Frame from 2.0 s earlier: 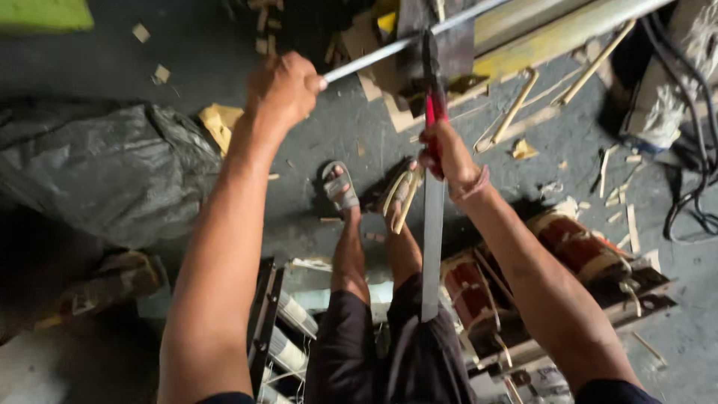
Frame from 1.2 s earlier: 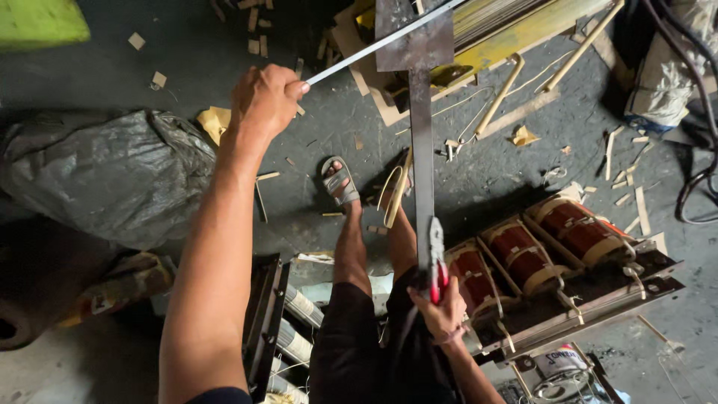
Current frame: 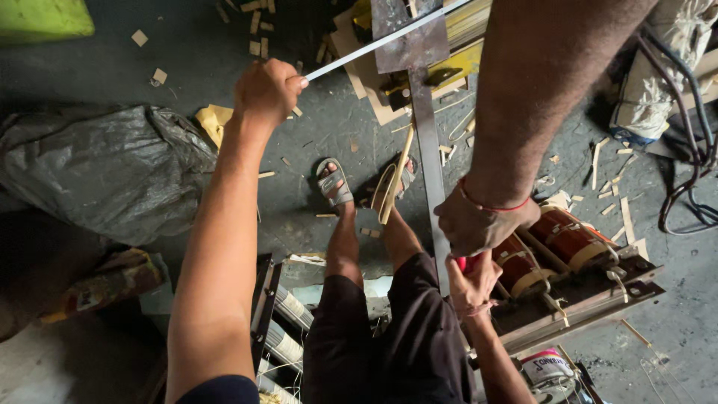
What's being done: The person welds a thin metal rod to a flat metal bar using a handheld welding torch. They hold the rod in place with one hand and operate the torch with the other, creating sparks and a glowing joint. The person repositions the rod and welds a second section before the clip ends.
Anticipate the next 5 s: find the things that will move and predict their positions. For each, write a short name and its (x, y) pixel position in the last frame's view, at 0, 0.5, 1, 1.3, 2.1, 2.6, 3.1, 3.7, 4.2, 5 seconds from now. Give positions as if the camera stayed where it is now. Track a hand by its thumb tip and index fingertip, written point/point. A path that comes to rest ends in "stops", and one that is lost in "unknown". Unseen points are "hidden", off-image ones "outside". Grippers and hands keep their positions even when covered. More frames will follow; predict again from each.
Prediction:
red-handled pliers: (461, 261) (529, 261) hidden hidden hidden hidden hidden hidden hidden hidden
long flat metal bar with square plate: (426, 132) (426, 130) (425, 116) (426, 116) (428, 119) (429, 125) (432, 126) (444, 123) (449, 120) (452, 119)
left hand: (303, 77)/(295, 87) (302, 71)/(293, 82) (303, 68)/(294, 76) (306, 62)/(301, 71) (313, 81)/(303, 87) (310, 88)/(302, 98) (312, 87)/(305, 92) (318, 78)/(309, 83) (324, 76)/(314, 82) (325, 75)/(316, 82)
right hand: (448, 259)/(469, 245) (499, 265)/(520, 255) (441, 275)/(455, 268) (440, 266)/(456, 259) (444, 264)/(456, 263) (444, 268)/(456, 265) (445, 267)/(455, 264) (446, 270)/(456, 275) (449, 270)/(457, 267) (453, 270)/(464, 267)

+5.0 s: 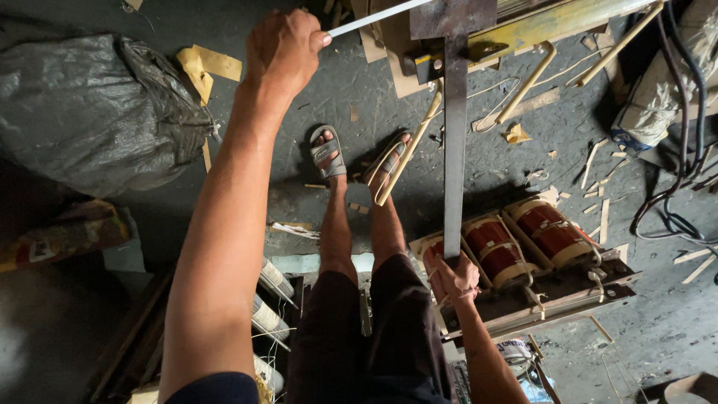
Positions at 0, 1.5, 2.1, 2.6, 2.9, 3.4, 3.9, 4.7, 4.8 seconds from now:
thin silver metal rod: (413, 4) (413, 0) (409, 4) (407, 4) (412, 6) outside outside (421, 1) (420, 3)
long flat metal bar with square plate: (455, 99) (444, 100) (445, 100) (446, 100) (447, 100) (438, 103) stops
left hand: (326, 32)/(315, 38) (317, 37)/(304, 40) (318, 39)/(305, 42) (314, 35)/(305, 30) (318, 45)/(309, 45) (315, 43)/(309, 27) (310, 44)/(308, 35) (300, 41)/(303, 41) (301, 42)/(304, 42)

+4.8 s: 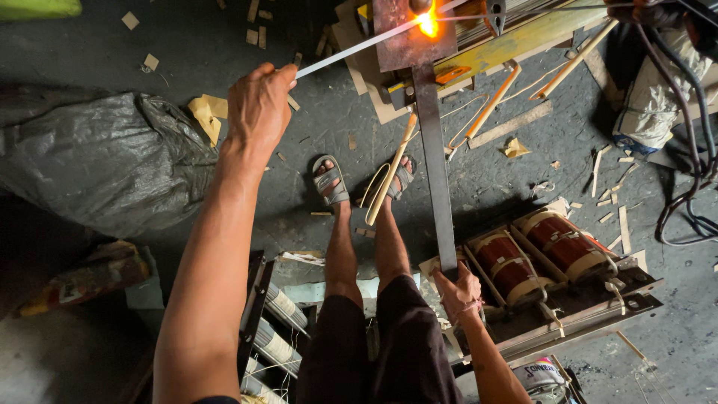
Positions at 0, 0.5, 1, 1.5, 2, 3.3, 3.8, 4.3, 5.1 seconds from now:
right hand: (434, 270)/(446, 269) (449, 260)/(447, 272) (449, 277)/(451, 252) (451, 279)/(451, 254) (451, 273)/(449, 253) (450, 268)/(448, 253) (451, 270)/(449, 252) (453, 259)/(451, 270) (453, 260)/(452, 269)

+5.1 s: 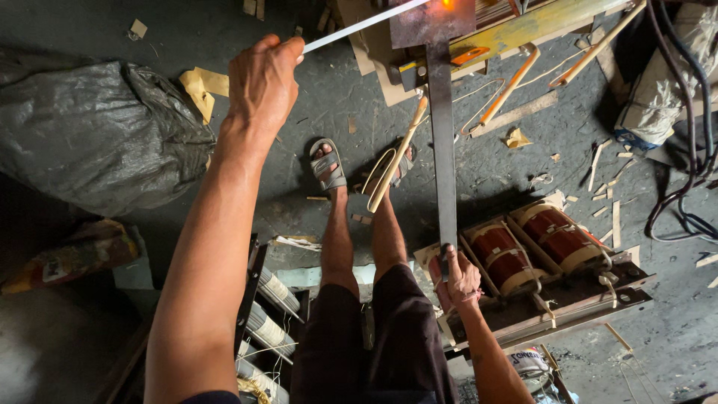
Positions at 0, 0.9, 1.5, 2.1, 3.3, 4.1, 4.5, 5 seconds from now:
right hand: (452, 247)/(449, 257) (438, 259)/(439, 263) (438, 261)/(444, 263) (439, 269)/(438, 263) (441, 264)/(444, 264) stops

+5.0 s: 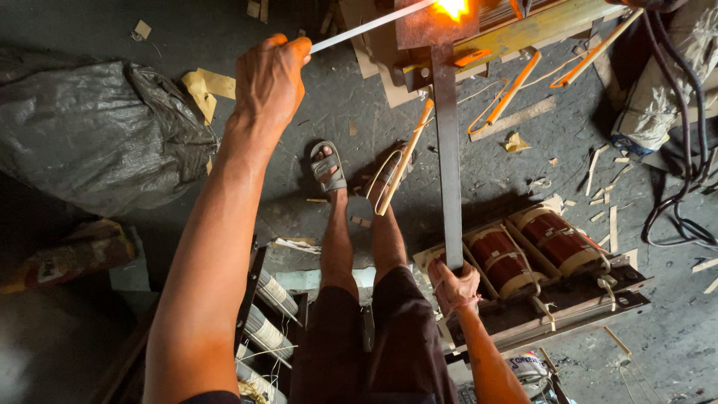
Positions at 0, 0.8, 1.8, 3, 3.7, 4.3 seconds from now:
left hand: (302, 51)/(300, 55) (302, 53)/(299, 55) (301, 58)/(303, 59) (294, 66)/(305, 57) stops

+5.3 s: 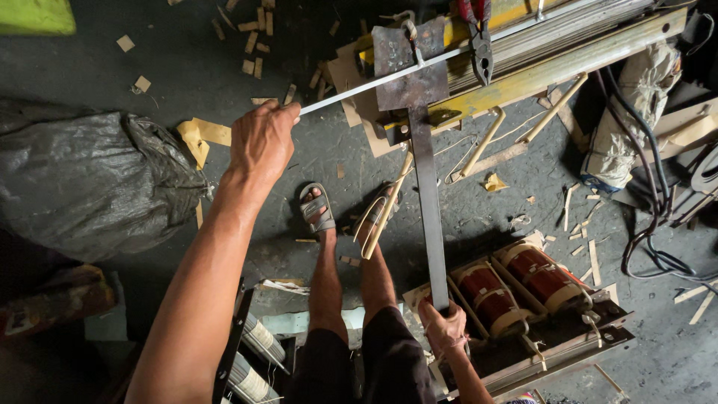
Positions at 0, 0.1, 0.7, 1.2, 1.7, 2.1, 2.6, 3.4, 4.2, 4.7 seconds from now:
long flat metal bar with square plate: (424, 158) (424, 158) (424, 159) (425, 159) (425, 158) (425, 158) (423, 158) (409, 157) (403, 146) (402, 141)
left hand: (285, 119)/(293, 115) (284, 120)/(292, 115) (289, 117)/(295, 112) (287, 119)/(295, 112) (286, 118)/(295, 112) (285, 118)/(293, 112) (289, 117)/(297, 112) (219, 286)/(215, 278) (227, 380)/(226, 373) (247, 388)/(249, 379)
right hand: (427, 302)/(425, 308) (427, 302)/(426, 307) (427, 301)/(426, 308) (427, 301)/(425, 307) (427, 303)/(425, 307) (427, 302)/(427, 307) (424, 302)/(430, 307) (409, 293)/(431, 285) (407, 285)/(421, 279) (399, 281)/(409, 268)

